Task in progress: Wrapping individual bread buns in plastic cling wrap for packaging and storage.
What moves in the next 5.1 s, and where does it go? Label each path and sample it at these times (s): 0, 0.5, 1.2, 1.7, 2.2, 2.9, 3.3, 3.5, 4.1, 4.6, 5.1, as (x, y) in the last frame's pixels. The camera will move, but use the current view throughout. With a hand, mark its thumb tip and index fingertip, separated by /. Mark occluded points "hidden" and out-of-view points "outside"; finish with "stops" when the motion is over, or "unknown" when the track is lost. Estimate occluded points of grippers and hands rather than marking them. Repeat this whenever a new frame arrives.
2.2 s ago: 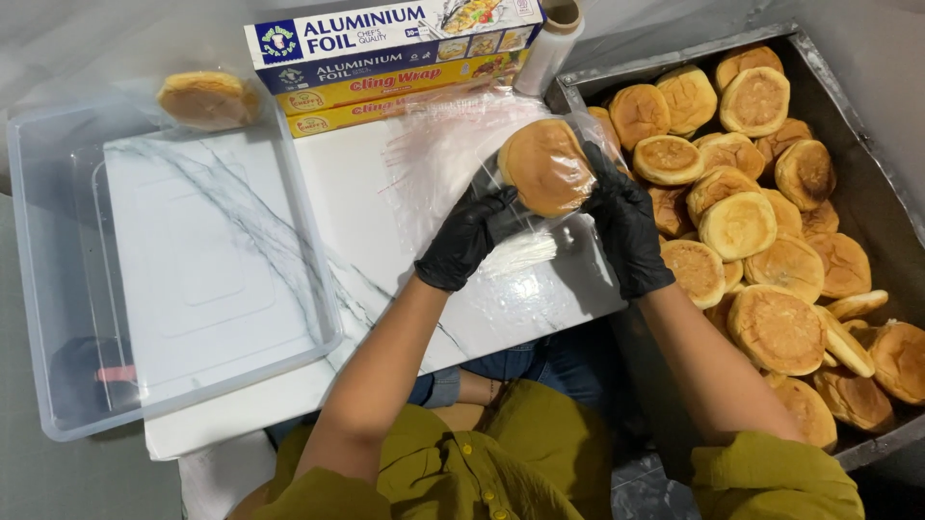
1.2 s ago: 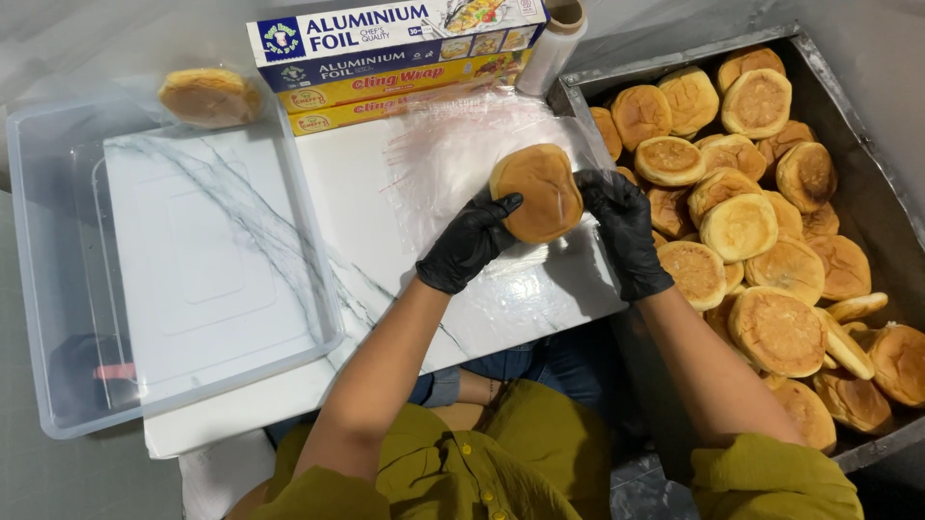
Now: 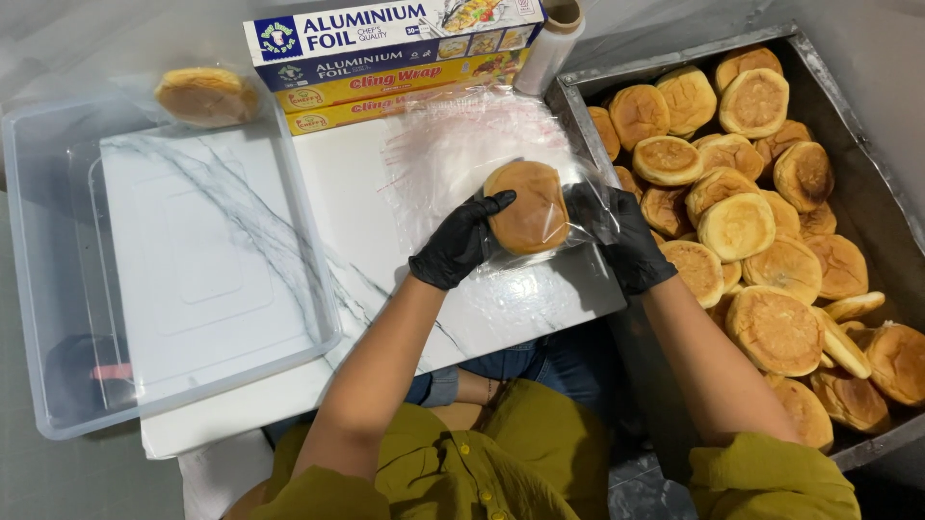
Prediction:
bread bun in clear plastic wrapper: (526, 207) (523, 206) (555, 189) (538, 175) (552, 181) (556, 177) (552, 184) (551, 185) (542, 194) (514, 186) (496, 168)
left hand: (516, 192)/(525, 178) (515, 194)/(524, 181) (552, 225)/(544, 191) (540, 208)/(526, 180) (544, 225)/(535, 181) (550, 227)/(540, 233) (563, 243)/(552, 244) (562, 247)/(554, 247) (524, 195)/(517, 181) (518, 181)/(511, 173) (493, 168)/(486, 156)
right hand: (583, 185)/(584, 197) (592, 191)/(582, 191) (591, 182)/(579, 183) (597, 189)/(589, 194) (592, 178)/(590, 193) (566, 214)/(571, 186) (533, 197)/(542, 184) (527, 189)/(533, 172) (542, 211)/(544, 203) (577, 194)/(575, 175) (569, 192)/(586, 194)

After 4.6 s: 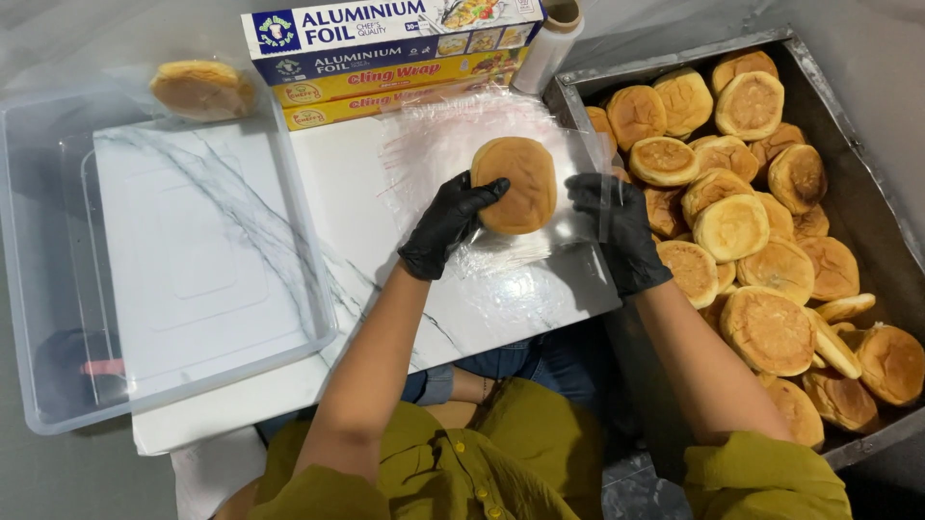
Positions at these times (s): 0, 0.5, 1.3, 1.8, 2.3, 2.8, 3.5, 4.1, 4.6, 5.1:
bread bun in clear plastic wrapper: (515, 185) (497, 167) (514, 172) (528, 180) (532, 186) (549, 184) (534, 206) (526, 208) (535, 200) (539, 187)
left hand: (520, 180)/(513, 172) (495, 166)/(488, 155) (527, 187)/(519, 166) (526, 179)/(520, 157) (515, 176)/(515, 156) (462, 154)/(475, 124) (502, 188)/(501, 150) (511, 167)/(514, 159) (510, 169)/(520, 165) (502, 160)/(501, 150)
right hand: (578, 194)/(576, 176) (570, 191)/(587, 194) (570, 188)/(580, 180) (557, 190)/(571, 188) (529, 194)/(541, 176) (558, 196)/(568, 178) (544, 212)/(556, 193) (567, 171)/(564, 172) (593, 172)/(599, 171) (597, 174)/(597, 166)

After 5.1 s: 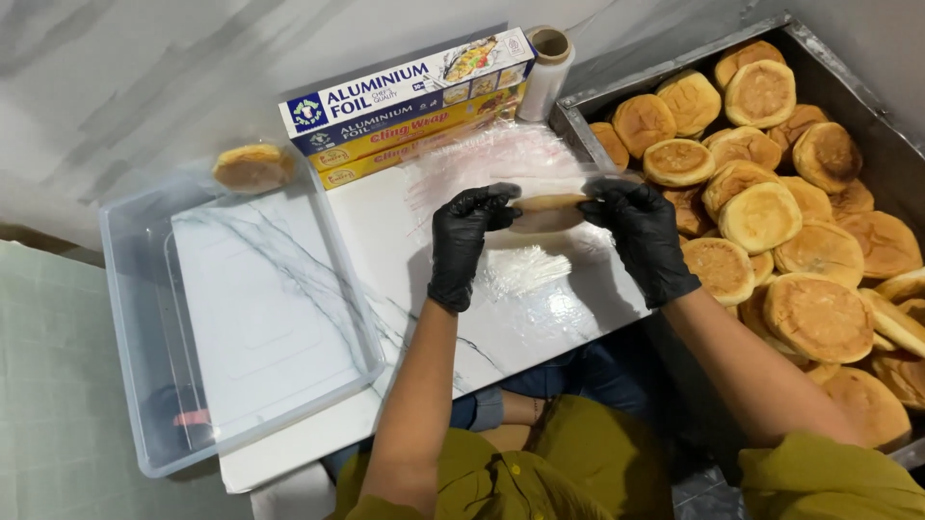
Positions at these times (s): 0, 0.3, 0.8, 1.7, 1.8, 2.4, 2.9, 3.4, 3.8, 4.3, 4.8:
bread bun in clear plastic wrapper: (549, 211) (540, 205) (545, 205) (539, 210) (541, 211) (545, 209) (509, 252) (498, 291) (511, 286) (511, 289) (503, 289)
left hand: (510, 193)/(508, 184) (506, 196)/(502, 183) (504, 202)/(499, 196) (487, 214)/(481, 202) (488, 215)/(480, 205) (523, 219)/(543, 201) (491, 251)/(493, 225) (492, 284)/(488, 252) (423, 258)/(449, 234) (480, 282)/(470, 245) (459, 259)/(464, 240)
right hand: (604, 190)/(603, 183) (590, 195)/(595, 189) (598, 197)/(603, 193) (588, 204)/(602, 172) (588, 205)/(600, 174) (591, 203)/(599, 174) (568, 248)/(586, 191) (500, 303)/(509, 228) (514, 278)/(533, 225) (521, 274)/(540, 224) (507, 278)/(531, 230)

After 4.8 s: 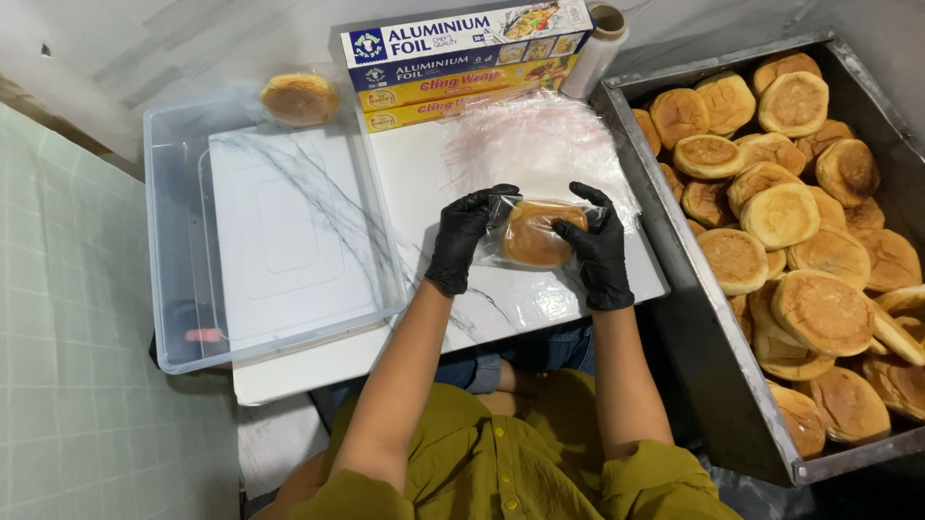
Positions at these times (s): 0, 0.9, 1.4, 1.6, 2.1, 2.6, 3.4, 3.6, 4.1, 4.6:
bread bun in clear plastic wrapper: (542, 234) (555, 222) (553, 199) (517, 195) (498, 194) (494, 192) stops
left hand: (504, 199)/(512, 181) (514, 197)/(499, 188) (499, 193)/(511, 167) (518, 207)/(515, 186) (486, 189)/(486, 176) (483, 188)/(484, 175) (470, 182)/(479, 170) stops
right hand: (548, 223)/(575, 182) (570, 209)/(599, 178) (577, 188)/(601, 165) (541, 185)/(572, 158) (563, 207)/(565, 204) (561, 210)/(567, 192) (518, 220)/(537, 206) (518, 221)/(536, 206) (518, 223)/(532, 208) (543, 212)/(543, 209)

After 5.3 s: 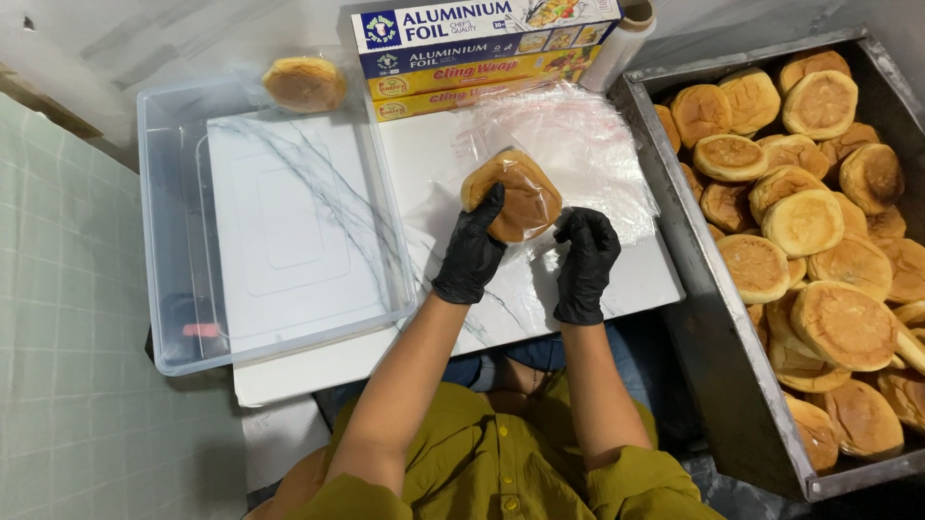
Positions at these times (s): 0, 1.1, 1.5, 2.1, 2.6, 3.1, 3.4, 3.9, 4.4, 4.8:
bread bun in clear plastic wrapper: (512, 195) (520, 200) (529, 204) (568, 252) stops
left hand: (500, 182)/(502, 176) (511, 192)/(512, 185) (523, 197)/(513, 179) (530, 197)/(514, 206) (530, 204)/(519, 208) (534, 208)/(522, 200) (510, 192)/(513, 180) (531, 205)/(528, 189) (523, 203)/(526, 195) (539, 203)/(531, 193)
right hand: (574, 213)/(574, 212) (539, 217)/(550, 186) (537, 210)/(549, 191) (581, 248)/(594, 239) stops

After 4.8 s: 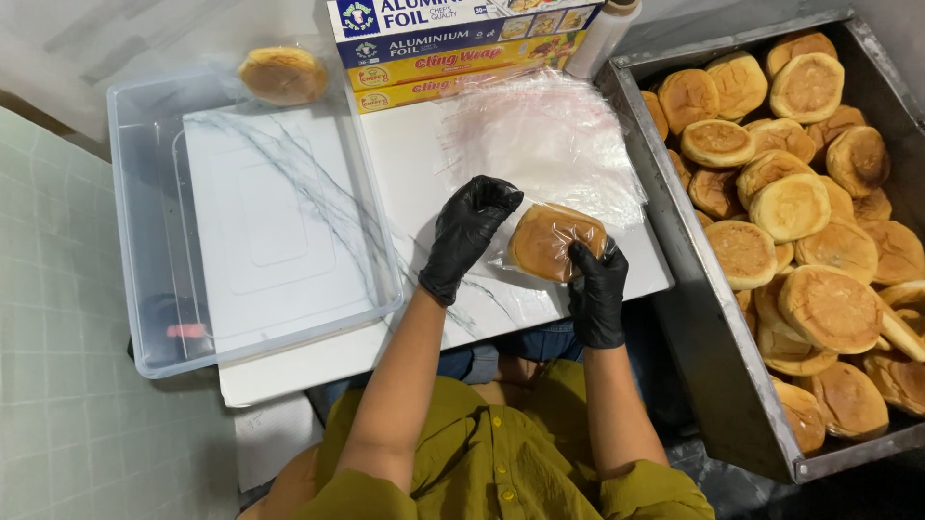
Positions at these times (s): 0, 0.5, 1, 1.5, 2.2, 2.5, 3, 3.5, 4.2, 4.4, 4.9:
bread bun in clear plastic wrapper: (556, 243) (557, 242) (556, 242) (580, 232) (574, 233) (568, 233) (564, 237) (562, 238) stops
left hand: (525, 193)/(517, 184) (506, 203)/(510, 200) (505, 200)/(510, 198) (524, 208)/(511, 219) (508, 194)/(510, 199) (523, 198)/(521, 202) (517, 185)/(507, 181) (521, 188)/(507, 179) (490, 175)/(472, 163) (512, 194)/(501, 169) (517, 192)/(514, 178)
right hand: (566, 239)/(581, 227) (565, 239)/(579, 226) (564, 238)/(579, 226) (597, 224)/(606, 216) (590, 232)/(602, 221) (583, 236)/(598, 225) (579, 234)/(592, 224) (574, 236)/(591, 225) (572, 238)/(588, 224) (574, 238)/(589, 225) (566, 241)/(581, 227)

